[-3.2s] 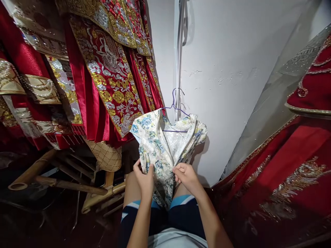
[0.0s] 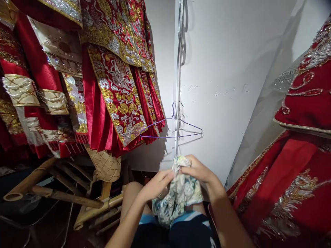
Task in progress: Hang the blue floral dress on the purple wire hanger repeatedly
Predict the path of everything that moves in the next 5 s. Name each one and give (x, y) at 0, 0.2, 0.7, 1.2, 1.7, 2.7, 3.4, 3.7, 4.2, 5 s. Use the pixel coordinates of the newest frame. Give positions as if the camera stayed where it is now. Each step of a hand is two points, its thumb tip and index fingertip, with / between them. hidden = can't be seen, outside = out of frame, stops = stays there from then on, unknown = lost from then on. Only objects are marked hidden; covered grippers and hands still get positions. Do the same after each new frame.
blue floral dress: (178, 193) (174, 178) (170, 173) (168, 171) (165, 176) (175, 163) (141, 189) (130, 194) (171, 155) (171, 165)
purple wire hanger: (172, 127) (172, 127) (172, 127) (172, 127) (180, 131) (174, 125) (138, 129) (144, 151) (177, 115) (172, 123)
left hand: (174, 174)/(176, 178) (162, 182)/(152, 190) (142, 150)/(143, 152) (138, 135)/(143, 134) (159, 126)/(163, 124) (159, 123)/(154, 130) (145, 113)/(150, 127) (162, 126)/(169, 132) (155, 163)/(156, 160) (165, 176)/(161, 167)
right hand: (178, 171)/(179, 171) (186, 140)/(184, 139) (188, 144)/(190, 147) (186, 146)/(190, 151) (183, 147)/(189, 153) (210, 132)/(205, 137) (179, 160)/(169, 146) (187, 149)/(181, 152) (211, 126)/(209, 129) (208, 129)/(206, 133)

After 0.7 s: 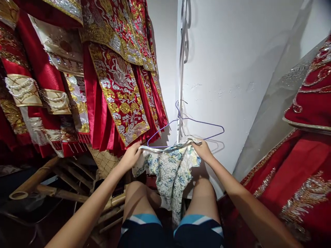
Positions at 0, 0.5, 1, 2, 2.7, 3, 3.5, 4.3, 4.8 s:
blue floral dress: (172, 172) (170, 170) (167, 175) (177, 162) (143, 188) (132, 193) (173, 154) (173, 164) (173, 164)
purple wire hanger: (182, 129) (182, 129) (183, 129) (177, 123) (140, 128) (146, 151) (179, 113) (174, 122) (180, 126)
left hand: (143, 149)/(145, 150) (140, 134)/(145, 133) (160, 125)/(164, 123) (161, 121)/(156, 129) (146, 111)/(152, 126) (164, 124)/(171, 131) (157, 162)/(158, 159) (167, 176)/(163, 166) (173, 184)/(165, 172)
right hand: (191, 142)/(193, 146) (188, 145)/(193, 150) (185, 146)/(191, 152) (213, 131)/(208, 136) (182, 159)/(171, 145) (189, 148)/(183, 151) (214, 124)/(212, 128) (211, 128)/(209, 132) (214, 171)/(212, 171)

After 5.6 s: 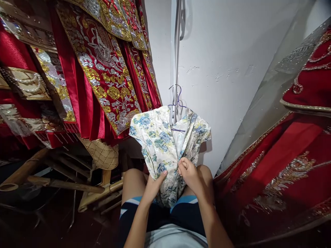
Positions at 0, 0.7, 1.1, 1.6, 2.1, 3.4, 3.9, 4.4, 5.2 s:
blue floral dress: (169, 150) (167, 147) (170, 147) (175, 147) (174, 151) (173, 166) (170, 181) (163, 192) (185, 178)
left hand: (167, 170)/(162, 162) (168, 174)/(164, 168) (174, 172)/(173, 176) (178, 167)/(179, 167) (176, 109)/(177, 112) (146, 153)/(146, 152) (221, 204)/(228, 208) (168, 153)/(172, 154) (174, 188)/(168, 189)
right hand: (178, 161)/(179, 167) (174, 164)/(173, 167) (178, 138)/(178, 142) (182, 119)/(182, 123) (179, 123)/(178, 125) (174, 158)/(174, 163) (178, 172)/(177, 168) unknown

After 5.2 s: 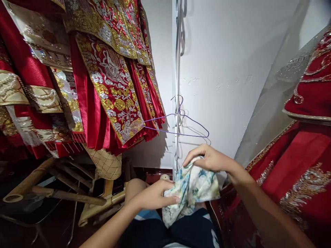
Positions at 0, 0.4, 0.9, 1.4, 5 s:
blue floral dress: (190, 189) (167, 172) (174, 172) (174, 167) (172, 163)
purple wire hanger: (176, 124) (176, 124) (176, 124) (188, 126) (170, 123)
left hand: (179, 200)/(173, 202) (149, 171)/(144, 173) (148, 146)/(141, 150) (158, 120)/(152, 123) (163, 168)/(167, 169)
right hand: (196, 163)/(181, 165) (188, 137)/(184, 133) (204, 145)/(204, 146) (202, 147)/(203, 150) (184, 170)/(188, 178)

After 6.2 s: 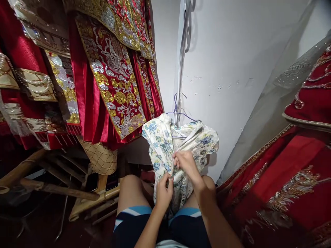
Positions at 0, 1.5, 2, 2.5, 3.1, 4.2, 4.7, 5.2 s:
blue floral dress: (173, 153) (179, 150) (178, 178) (177, 179) (173, 173) (171, 167) (177, 159) (174, 158)
right hand: (174, 153)/(173, 158) (175, 155)/(175, 160) (185, 164)/(185, 173) (187, 157)/(175, 164) (193, 136)/(188, 125) (203, 139)/(204, 124) (206, 129)/(206, 135) (217, 130)/(207, 128)

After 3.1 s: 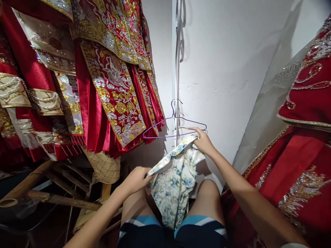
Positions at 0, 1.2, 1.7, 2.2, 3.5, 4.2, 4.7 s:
blue floral dress: (175, 179) (173, 174) (178, 164) (175, 164) (177, 170) (173, 170) (170, 168)
purple wire hanger: (174, 126) (179, 128) (176, 123) (173, 125) (188, 119) (176, 126) (176, 126)
left hand: (156, 176)/(149, 183) (161, 125)/(159, 133) (152, 124)/(153, 125) (150, 129)/(151, 130) (147, 141)/(158, 143) (167, 182)/(162, 168) (169, 184)/(165, 170)
right hand: (193, 141)/(187, 130) (203, 143)/(203, 128) (204, 133)/(205, 139) (216, 133)/(206, 132) (229, 130)/(225, 134) (213, 165)/(214, 163) (177, 173)/(179, 180)

